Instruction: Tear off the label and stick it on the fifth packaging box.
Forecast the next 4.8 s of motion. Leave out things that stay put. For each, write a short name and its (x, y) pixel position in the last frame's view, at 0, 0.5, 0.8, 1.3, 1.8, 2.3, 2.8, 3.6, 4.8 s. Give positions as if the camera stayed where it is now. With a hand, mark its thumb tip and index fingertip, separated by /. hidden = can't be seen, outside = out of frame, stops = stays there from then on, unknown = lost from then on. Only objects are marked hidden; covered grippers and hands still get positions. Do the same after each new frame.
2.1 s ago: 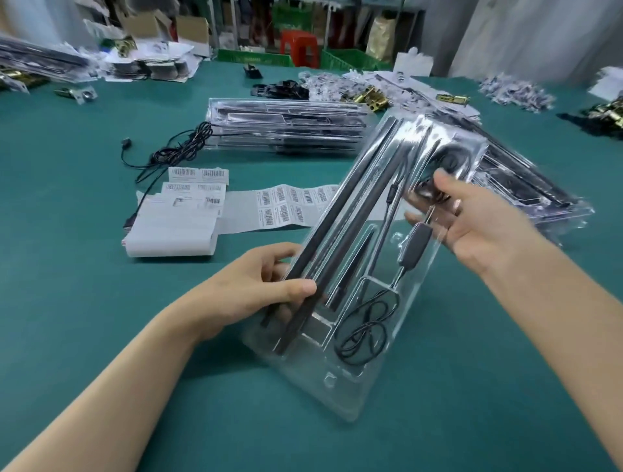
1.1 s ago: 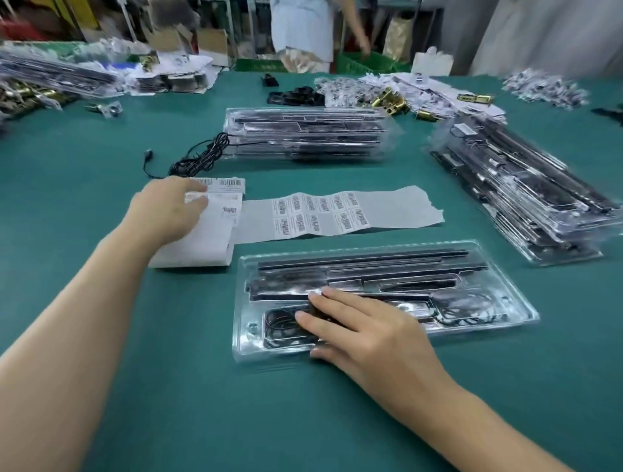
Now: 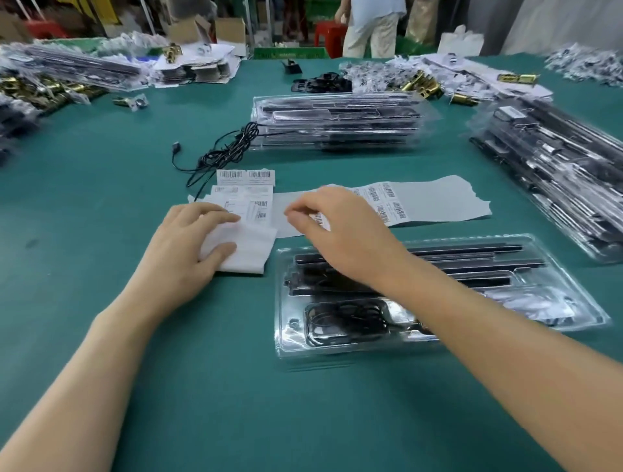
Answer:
clear plastic packaging box with black rods: (438, 292) (438, 292) (438, 292) (438, 292) (438, 292) (430, 292) stops
small white instruction card: (249, 208) (235, 213) (244, 212) (326, 132) (389, 287) (419, 389) (406, 413) (401, 397) (388, 357)
left hand: (227, 243)/(231, 221) (229, 243)/(218, 213) (230, 245)/(221, 213) (235, 233)/(229, 208) (381, 278)/(380, 298) (372, 360)/(369, 320) (360, 332)/(356, 339) (364, 330)/(358, 336) (372, 331)/(365, 339)
right hand: (292, 214)/(289, 218) (234, 211)/(241, 207) (254, 207)/(255, 201) (360, 120)/(366, 120) (442, 304)/(441, 288) (430, 357)/(427, 386) (407, 373)/(408, 408) (405, 370)/(392, 392) (378, 364)/(367, 374)

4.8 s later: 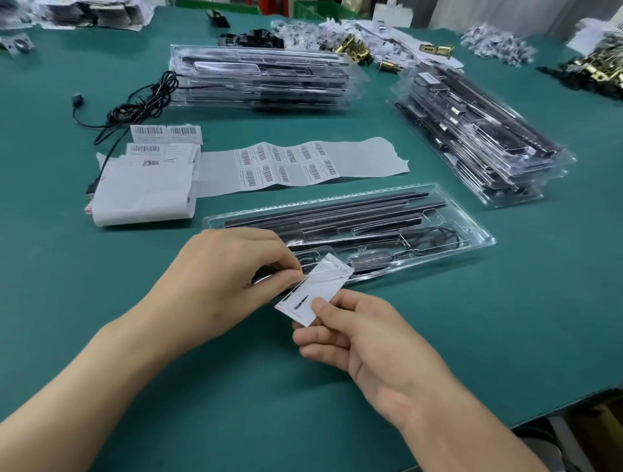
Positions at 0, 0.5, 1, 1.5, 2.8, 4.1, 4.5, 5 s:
clear plastic packaging box with black rods: (350, 236) (349, 238) (349, 238) (351, 224) (364, 218) (350, 233) (363, 209) (377, 136)
small white instruction card: (314, 289) (310, 276) (309, 279) (310, 274) (307, 270) (302, 270) (276, 227) (406, 54)
left hand: (300, 269)/(295, 277) (297, 277)/(297, 282) (295, 274)/(293, 282) (295, 273)/(295, 278) (293, 278)/(292, 280) (288, 298)/(285, 293) (274, 219)/(258, 186) (282, 220)/(276, 188)
right hand: (308, 299)/(298, 310) (304, 284)/(302, 290) (287, 301)/(309, 290) (276, 284)/(312, 268) (288, 281)/(303, 268) (324, 285)/(322, 284) (336, 222)/(318, 211) (409, 6)/(410, 14)

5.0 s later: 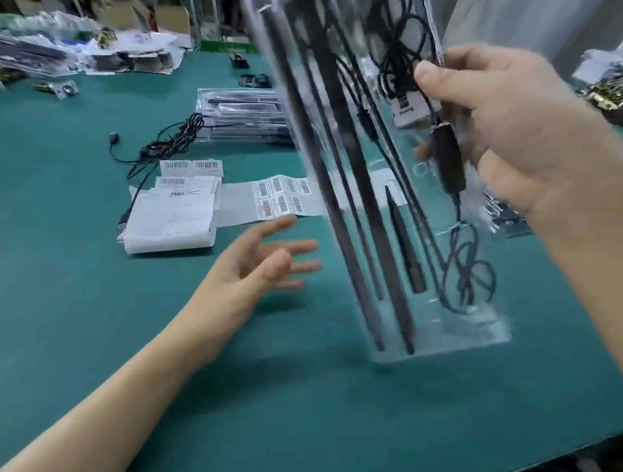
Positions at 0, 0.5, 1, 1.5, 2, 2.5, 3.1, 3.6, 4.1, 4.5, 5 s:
clear plastic packaging box with black rods: (385, 175) (357, 266) (362, 265) (356, 273) stops
small white instruction card: (409, 105) (414, 235) (408, 262) (400, 276) (393, 278) (393, 278) (393, 278) (393, 278) hidden hidden hidden
long white strip of barcode labels: (270, 199) (270, 199) (270, 199) (270, 199) (273, 199) (275, 197) (276, 197) (263, 201) (267, 199) (266, 195) (306, 191)
left hand: (297, 255)/(291, 222) (284, 277)/(285, 240) (315, 331)/(316, 258) (301, 318)/(312, 255) (360, 211)/(352, 178) (351, 199)/(344, 186) (357, 199)/(355, 191) (355, 202)/(325, 178) (321, 163)/(320, 182) (304, 156)/(323, 175) (317, 151)/(322, 143)
right hand: (410, 71)/(411, 77) (437, 205)/(420, 215) (437, 259)/(419, 263) (415, 209)/(407, 229) (362, 202)/(361, 204) (361, 198)/(365, 203) (369, 197)/(375, 208) (382, 182)/(374, 191) (391, 178)/(386, 197) (327, 169)/(320, 179) (337, 176)/(331, 185)

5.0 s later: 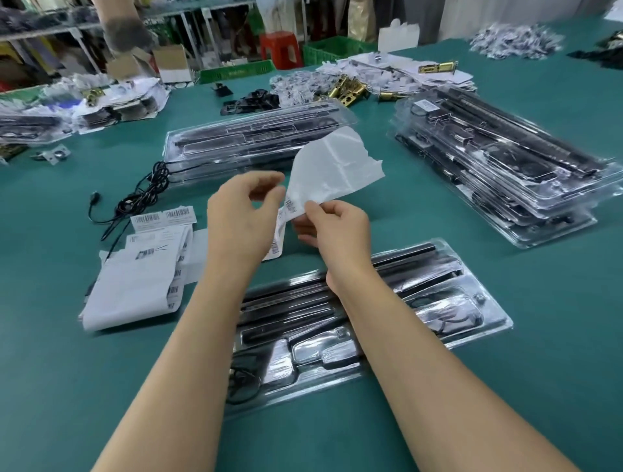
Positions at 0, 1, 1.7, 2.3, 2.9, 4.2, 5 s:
long white strip of barcode labels: (277, 229) (261, 222) (256, 239) (248, 240) stops
small barcode sticker: (290, 207) (288, 228) (257, 182) (234, 363) (247, 362) (243, 364) (245, 368)
left hand: (277, 186)/(283, 175) (287, 224)/(294, 230) (231, 186)/(239, 183) (218, 316)/(237, 244) (246, 331)/(230, 256) (227, 360)/(220, 362) (230, 363)/(223, 367)
right hand: (309, 206)/(304, 219) (298, 219)/(292, 237) (354, 180)/(342, 220) (226, 321)/(225, 343) (240, 355)/(249, 358) (259, 346)/(271, 359) (259, 349)/(269, 357)

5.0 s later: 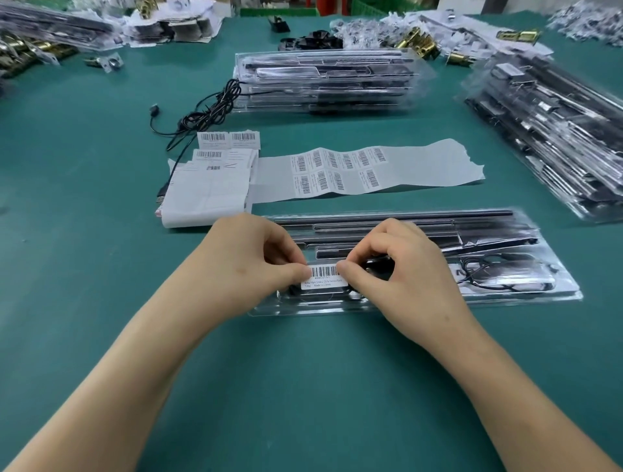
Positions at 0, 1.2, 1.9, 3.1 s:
clear plastic packaging box with black rods: (414, 261) (413, 258) (422, 288) (622, 65)
small barcode sticker: (324, 276) (327, 275) (306, 253) outside
left hand: (310, 270)/(305, 271) (319, 301)/(330, 288) (324, 280)/(318, 244) (333, 262)/(341, 212)
right hand: (339, 262)/(347, 271) (365, 308)/(351, 276) (440, 253)/(467, 244) outside

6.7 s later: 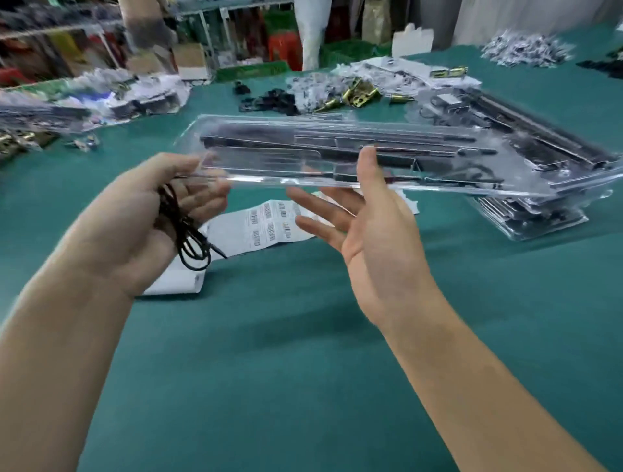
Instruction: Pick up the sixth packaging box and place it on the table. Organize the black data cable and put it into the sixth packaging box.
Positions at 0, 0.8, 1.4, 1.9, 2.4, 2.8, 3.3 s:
clear plastic packaging box with black rods: hidden (379, 236) (338, 263) (328, 274) (347, 270) stops
bundled black USB cable: hidden (216, 333) (255, 353) (252, 344) (281, 352) (267, 361) (294, 359)

